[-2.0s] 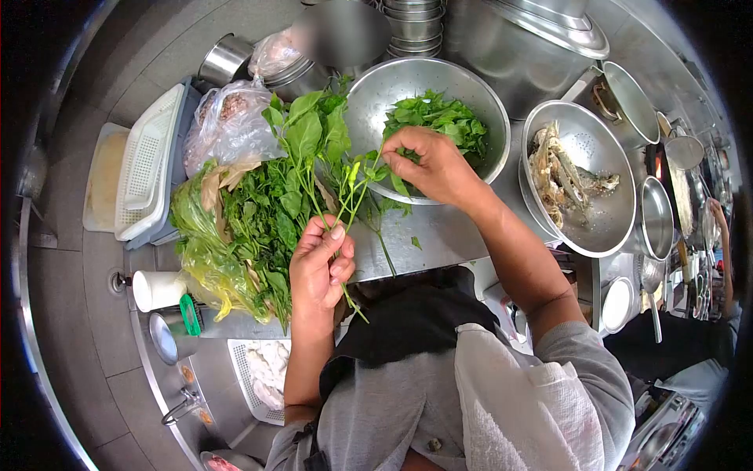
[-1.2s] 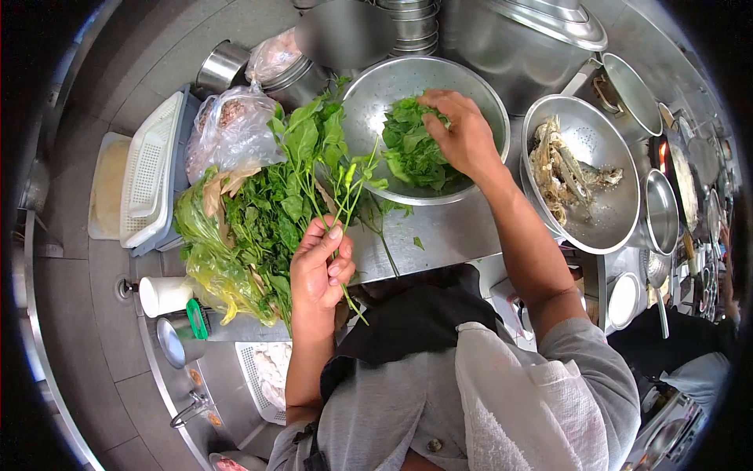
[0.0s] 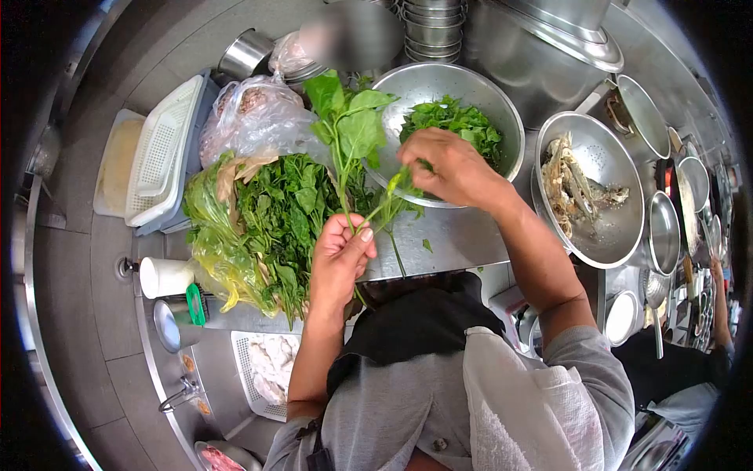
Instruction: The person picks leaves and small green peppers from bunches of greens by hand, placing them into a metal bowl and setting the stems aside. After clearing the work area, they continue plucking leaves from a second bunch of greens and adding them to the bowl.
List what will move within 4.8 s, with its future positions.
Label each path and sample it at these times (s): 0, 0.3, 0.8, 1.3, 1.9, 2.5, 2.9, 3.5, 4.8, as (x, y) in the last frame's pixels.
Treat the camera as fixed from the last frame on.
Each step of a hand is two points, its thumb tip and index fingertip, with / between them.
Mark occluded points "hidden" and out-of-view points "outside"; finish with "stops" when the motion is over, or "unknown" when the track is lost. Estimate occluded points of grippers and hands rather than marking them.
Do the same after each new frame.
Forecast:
leafy stems with small green peppers: (354, 174) (355, 171) (363, 176) (364, 173) (352, 171) (363, 175) (374, 174) (376, 177) (391, 176)
left hand: (368, 230)/(363, 222) (366, 228)/(360, 219) (365, 235)/(361, 224) (369, 232)/(366, 219) (335, 229)/(328, 215) (342, 233)/(337, 217) (344, 231)/(341, 213) (342, 237)/(339, 218) (350, 239)/(354, 215)
right hand: (416, 171)/(412, 164) (450, 124)/(445, 107) (401, 133)/(399, 125) (391, 171)/(382, 158) (390, 159)/(381, 146) (434, 106)/(434, 93) (414, 162)/(399, 146) (458, 121)/(459, 113) (443, 123)/(436, 110)

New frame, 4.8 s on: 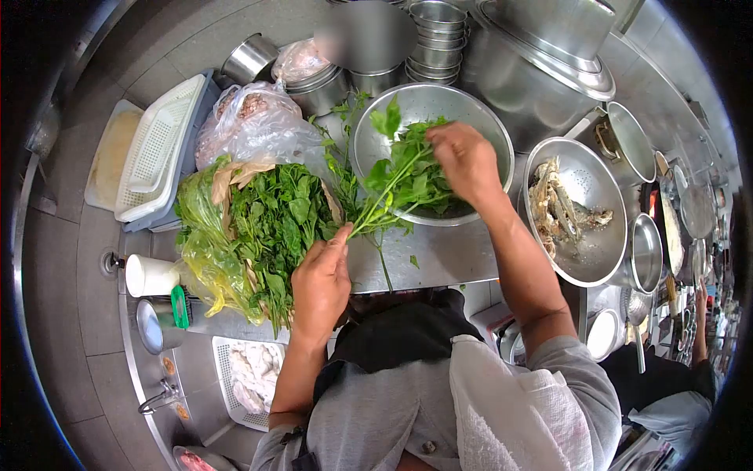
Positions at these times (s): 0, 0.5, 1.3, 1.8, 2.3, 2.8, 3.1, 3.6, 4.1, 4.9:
leafy stems with small green peppers: (387, 192) (365, 209) (363, 212) (365, 198) (363, 200) (365, 207) (368, 216) (374, 217) (374, 218) (367, 203)
left hand: (343, 251)/(349, 227) (344, 265)/(352, 242) (347, 266)/(360, 244) (350, 260)/(360, 239) (347, 261)/(358, 240) (349, 267)/(357, 247) (348, 272)/(352, 253) (354, 278)/(368, 258) (358, 278)/(371, 258) (361, 255)/(367, 234)
right hand: (440, 144)/(434, 131) (399, 160)/(387, 153) (405, 178)/(395, 167) (466, 135)/(463, 112) (399, 145)/(396, 136) (399, 145)/(388, 145) (403, 170)/(399, 171) (402, 161)/(393, 142) (403, 169)/(400, 162) (413, 197)/(406, 185)

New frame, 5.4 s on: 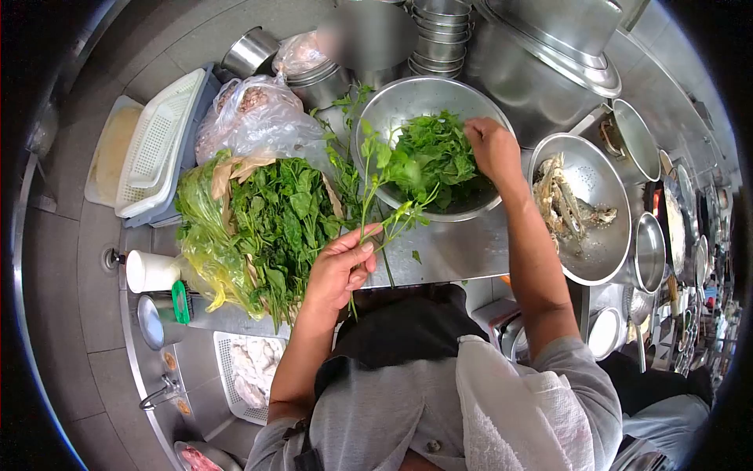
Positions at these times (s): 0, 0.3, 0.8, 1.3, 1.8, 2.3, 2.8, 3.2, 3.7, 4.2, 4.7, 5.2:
leafy stems with small green peppers: (378, 198) (371, 195) (369, 195) (317, 197) (351, 158) hidden hidden hidden hidden hidden hidden hidden
long leafy sprig: hidden hidden hidden hidden hidden (256, 242) (169, 248) (137, 295) (313, 170) (340, 168) hidden hidden
thick bunch of green stems: hidden hidden hidden hidden hidden hidden hidden hidden hidden (241, 249) (183, 247) (246, 232)
left hand: (368, 244)/(376, 226) (361, 247)/(373, 229) (360, 252)/(373, 234) (327, 239)/(318, 219) (379, 198)/(367, 172) (273, 255)/(255, 254) (196, 254)/(182, 241) (170, 284)/(158, 282) (330, 194)/(315, 181) (278, 261)/(244, 250) (220, 253)/(205, 240) (266, 242)/(236, 234)
right hand: (467, 133)/(468, 127) (423, 170)/(420, 145) (392, 176)/(392, 166) (445, 180)/(441, 156) (449, 229)/(434, 207) (307, 270)/(298, 254) (316, 237)/(301, 223) (322, 245)/(306, 226) (376, 212)/(361, 187) (327, 251)/(320, 224) (336, 220)/(320, 200) (338, 216)/(327, 194)

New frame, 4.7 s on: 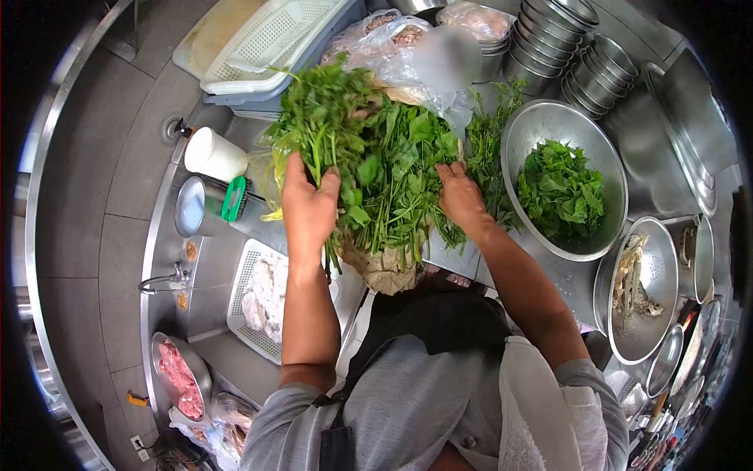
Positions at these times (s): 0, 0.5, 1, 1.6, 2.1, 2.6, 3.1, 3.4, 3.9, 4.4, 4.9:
thick bunch of green stems: (322, 141) (416, 164) (446, 146) (488, 152) (480, 152) (480, 152) (480, 152) (480, 152) (480, 152) hidden hidden
bunch of long leafy stems: hidden hidden hidden hidden hidden (396, 173) (416, 169) (457, 150) (457, 136) (487, 136) (495, 129)
left hand: (335, 168)/(322, 148) (378, 179)/(348, 157) (448, 207)/(439, 174) (487, 186)/(478, 154) (486, 219)/(484, 186) (360, 195)/(354, 183) (396, 188)/(397, 180) (383, 199)/(371, 178) (460, 184)/(467, 186) (443, 182)/(450, 182) (467, 189)/(467, 179)
right hand: (447, 191)/(440, 164) (458, 190)/(457, 164) (447, 181)/(447, 171) (535, 222)/(535, 197) (534, 230)/(535, 205) (461, 211)/(453, 198) (422, 191)/(431, 176) (466, 166)/(468, 154) (465, 190)/(464, 177) (486, 186)/(489, 172) (472, 189)/(487, 163)

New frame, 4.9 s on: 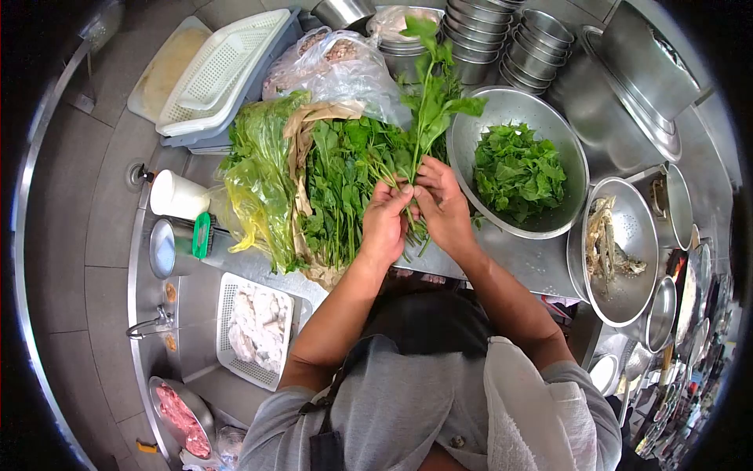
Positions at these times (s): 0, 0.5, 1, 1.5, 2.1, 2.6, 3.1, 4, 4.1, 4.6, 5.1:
bunch of long leafy stems: (427, 124) (394, 121) (433, 124) (445, 137) (445, 138) (458, 152) (470, 156) (455, 161) (446, 159) (463, 182) (460, 182)
left hand: (409, 187)/(408, 177) (391, 164)/(403, 165) (406, 174)/(425, 183) (421, 174)/(425, 186) (432, 187)/(436, 190) (427, 196)/(428, 186) (428, 201)/(422, 188) (420, 200)/(423, 193) (411, 198)/(414, 202) (409, 217)/(406, 222) (410, 219)/(408, 226)
right hand: (415, 186)/(424, 158) (501, 166)/(501, 158) (452, 171)/(458, 164) (533, 154)/(536, 142) (448, 189)/(448, 165) (449, 207)/(451, 194) (464, 197)/(464, 187) (531, 148)/(533, 141) (544, 151)/(545, 141) (527, 134)/(529, 123) (520, 168)/(519, 149)

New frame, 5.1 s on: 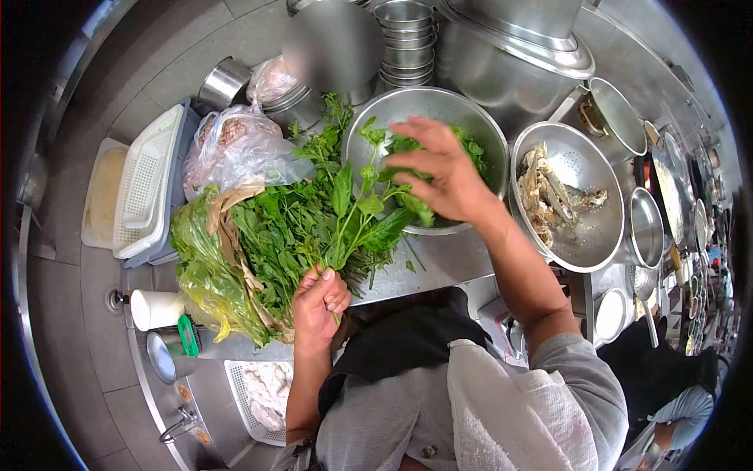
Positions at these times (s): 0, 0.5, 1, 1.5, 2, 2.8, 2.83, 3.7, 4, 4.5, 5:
bunch of long leafy stems: (359, 215) (353, 221) (278, 215) (322, 203) hidden hidden hidden hidden hidden hidden hidden
broad-leaved green sprig: hidden hidden hidden hidden (275, 264) (278, 233) (277, 235) (331, 183) (333, 181) (341, 194) (365, 190)
left hand: (327, 270)/(327, 276) (329, 268)/(330, 276) (292, 264)/(298, 264) (344, 242)/(326, 223) (279, 297)/(265, 285) (281, 243)/(292, 240) (282, 246)/(291, 241) (343, 225)/(343, 204) (349, 219)/(349, 202) (348, 236)/(349, 221) (342, 233)/(341, 209)
right hand: (405, 178)/(392, 162) (439, 142)/(436, 114) (414, 192)/(399, 162) (400, 236)/(380, 215) (323, 253)/(313, 235) (305, 256)/(299, 244) (306, 263)/(298, 249) (376, 180)/(378, 175) (448, 157)/(445, 143) (387, 184)/(389, 181) (398, 182)/(375, 158)

